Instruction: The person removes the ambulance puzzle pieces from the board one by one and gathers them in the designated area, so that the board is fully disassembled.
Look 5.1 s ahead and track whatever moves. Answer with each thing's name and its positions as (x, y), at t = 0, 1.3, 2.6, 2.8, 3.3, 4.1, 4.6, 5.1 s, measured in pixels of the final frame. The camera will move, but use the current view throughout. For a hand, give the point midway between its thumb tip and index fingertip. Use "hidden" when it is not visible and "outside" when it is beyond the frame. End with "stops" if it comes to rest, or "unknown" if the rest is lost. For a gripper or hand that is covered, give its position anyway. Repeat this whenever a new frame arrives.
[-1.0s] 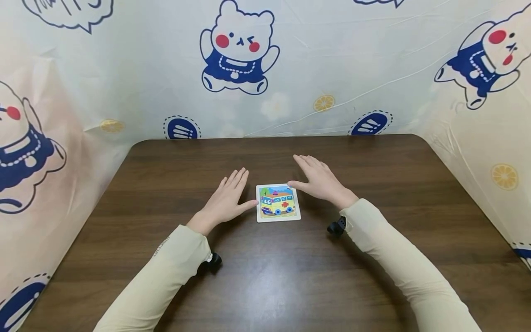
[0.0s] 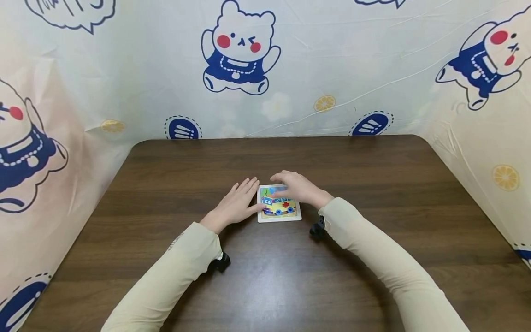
green corner puzzle piece: (265, 192) (265, 192) (267, 192) (267, 191) (267, 191) (281, 183) (294, 181) (306, 185)
right hand: (263, 189) (259, 193) (260, 192) (260, 190) (260, 190) (276, 181) (291, 180) (302, 182)

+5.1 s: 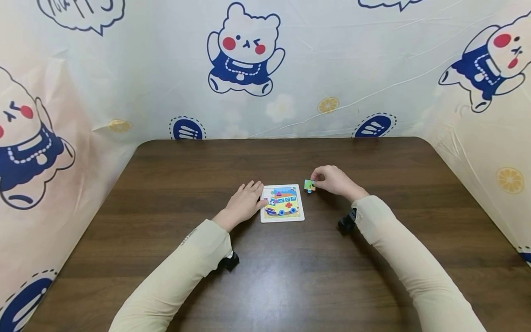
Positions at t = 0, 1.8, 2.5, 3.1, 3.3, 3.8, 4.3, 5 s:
right hand: (305, 183) (306, 184) (292, 181) (279, 186) (276, 188) (268, 194) stops

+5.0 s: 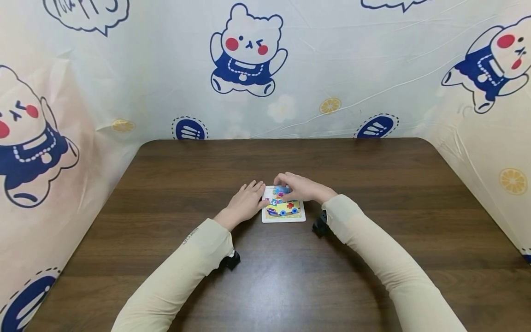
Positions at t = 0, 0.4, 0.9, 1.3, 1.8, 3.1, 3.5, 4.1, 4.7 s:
blue and red edge puzzle piece: (281, 190) (281, 190) (281, 191) (283, 190) (295, 184) (326, 186) stops
right hand: (270, 194) (272, 194) (273, 195) (276, 193) (288, 186) (320, 189) stops

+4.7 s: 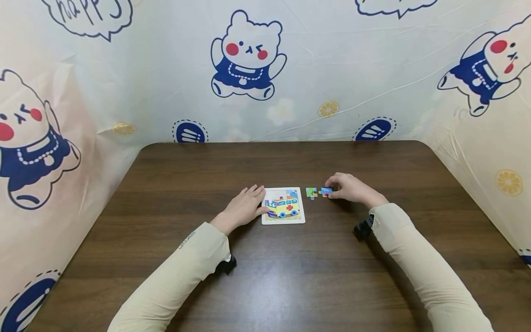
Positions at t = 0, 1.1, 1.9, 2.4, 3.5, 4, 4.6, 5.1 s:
right hand: (320, 193) (303, 185) (290, 192) (284, 199) (281, 201) (281, 198) (284, 195) (286, 192)

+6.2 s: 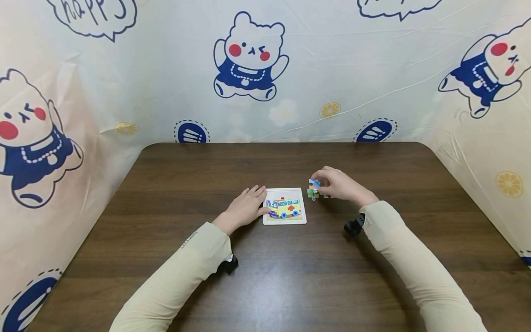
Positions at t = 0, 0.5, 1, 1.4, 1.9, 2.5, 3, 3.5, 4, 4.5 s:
blue and orange corner puzzle piece: (314, 184) (326, 185) (336, 186) (342, 189) (345, 191) stops
right hand: (307, 187) (318, 186) (330, 187) (336, 190) (338, 192) (338, 192) (338, 193) (338, 190) (331, 183) (320, 182)

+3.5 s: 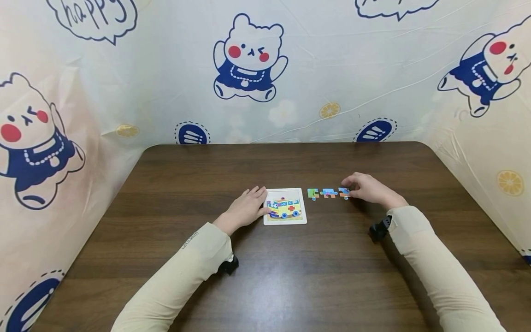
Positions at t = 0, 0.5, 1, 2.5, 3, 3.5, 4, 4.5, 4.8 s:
right hand: (338, 190) (331, 183) (320, 182) (286, 188) (277, 196) (268, 204) stops

